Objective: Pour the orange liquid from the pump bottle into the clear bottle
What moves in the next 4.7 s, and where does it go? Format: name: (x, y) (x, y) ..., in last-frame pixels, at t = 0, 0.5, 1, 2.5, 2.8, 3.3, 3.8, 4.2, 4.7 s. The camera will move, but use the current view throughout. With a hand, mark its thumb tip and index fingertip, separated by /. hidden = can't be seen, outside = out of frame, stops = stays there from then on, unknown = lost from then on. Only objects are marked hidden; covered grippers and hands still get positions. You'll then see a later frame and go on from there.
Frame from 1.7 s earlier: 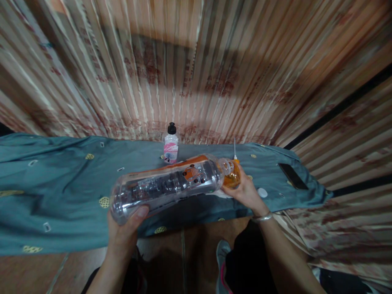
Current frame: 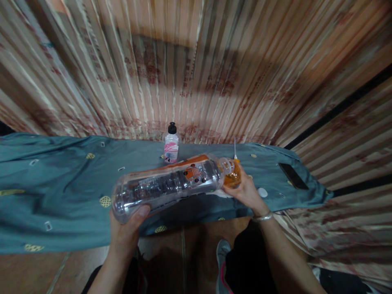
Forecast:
left hand: (145, 200)/(138, 182) (147, 200)/(139, 180) (150, 200)/(141, 181) (155, 195)/(146, 174) (153, 194)/(143, 172) (152, 194)/(148, 173) (155, 194)/(146, 172) (154, 195)/(145, 172) (151, 195)/(143, 172)

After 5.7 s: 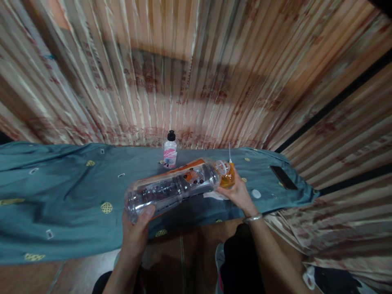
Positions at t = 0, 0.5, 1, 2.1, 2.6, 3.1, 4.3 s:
left hand: (153, 202)/(146, 186) (154, 199)/(144, 179) (152, 202)/(141, 184) (155, 197)/(146, 179) (153, 196)/(142, 178) (150, 197)/(139, 179) (153, 198)/(142, 179)

